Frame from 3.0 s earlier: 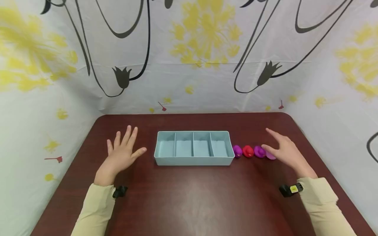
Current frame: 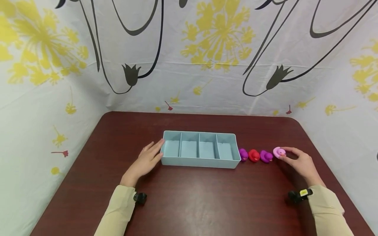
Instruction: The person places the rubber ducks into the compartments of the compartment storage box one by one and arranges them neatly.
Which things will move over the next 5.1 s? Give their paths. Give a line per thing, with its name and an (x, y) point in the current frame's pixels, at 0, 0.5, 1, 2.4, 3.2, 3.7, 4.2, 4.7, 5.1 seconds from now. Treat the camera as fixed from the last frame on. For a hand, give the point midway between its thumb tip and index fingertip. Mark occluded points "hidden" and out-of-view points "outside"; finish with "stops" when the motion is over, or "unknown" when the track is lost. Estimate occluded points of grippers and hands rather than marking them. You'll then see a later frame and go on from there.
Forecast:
pink rubber duck: (279, 153) (273, 148) (267, 145) (238, 134) (219, 127) (204, 128) (190, 132) (177, 136) (172, 142)
right hand: (284, 152) (279, 148) (272, 145) (243, 134) (224, 127) (209, 129) (194, 132) (181, 136) (175, 142)

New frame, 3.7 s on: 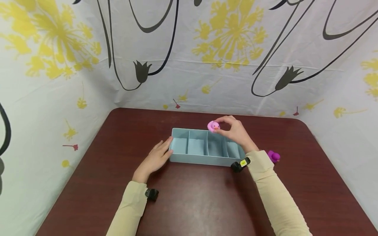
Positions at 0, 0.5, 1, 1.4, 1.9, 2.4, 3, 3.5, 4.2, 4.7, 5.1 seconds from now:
pink rubber duck: (213, 127) (199, 129) (187, 134) (181, 139) (179, 143) (179, 144) stops
right hand: (218, 127) (203, 130) (190, 134) (183, 140) (181, 143) (181, 143) (183, 145) (182, 141) (185, 140) (193, 139) (199, 139)

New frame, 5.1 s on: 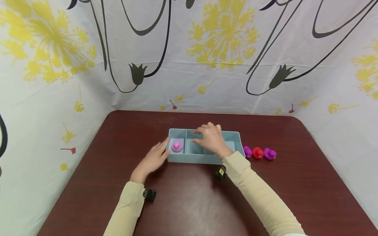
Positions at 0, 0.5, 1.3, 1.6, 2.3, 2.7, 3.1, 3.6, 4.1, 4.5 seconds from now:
right hand: (196, 138) (204, 137) (218, 136) (224, 136) (243, 136) (254, 138) (268, 143) (276, 149) (276, 155) (274, 154)

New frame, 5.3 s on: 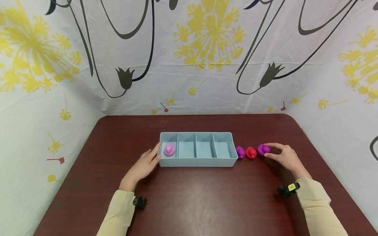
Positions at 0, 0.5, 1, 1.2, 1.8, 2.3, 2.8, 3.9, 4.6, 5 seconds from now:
purple rubber duck: (264, 149) (261, 146) (255, 142) (251, 140) (238, 137) (223, 136) (210, 139) (187, 144) (186, 149) (185, 149)
right hand: (268, 150) (265, 147) (259, 142) (256, 140) (242, 137) (226, 136) (213, 139) (191, 146) (188, 150) (188, 151)

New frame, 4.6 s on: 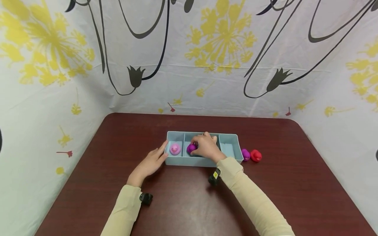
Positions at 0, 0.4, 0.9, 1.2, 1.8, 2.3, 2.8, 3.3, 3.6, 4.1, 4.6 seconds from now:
right hand: (194, 150) (193, 151) (194, 147) (198, 145) (210, 141) (225, 140) (241, 140) (254, 145) (257, 147) (260, 155) (260, 155)

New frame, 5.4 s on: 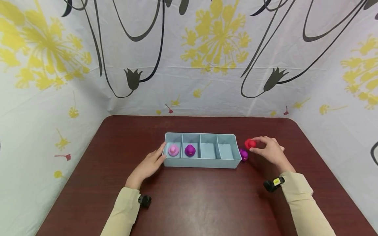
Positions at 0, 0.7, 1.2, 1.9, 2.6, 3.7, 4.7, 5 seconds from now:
red rubber duck: (250, 144) (243, 140) (231, 139) (213, 141) (207, 148) (206, 150) stops
right hand: (254, 145) (247, 140) (236, 140) (218, 142) (211, 149) (210, 150) (220, 143) (226, 142)

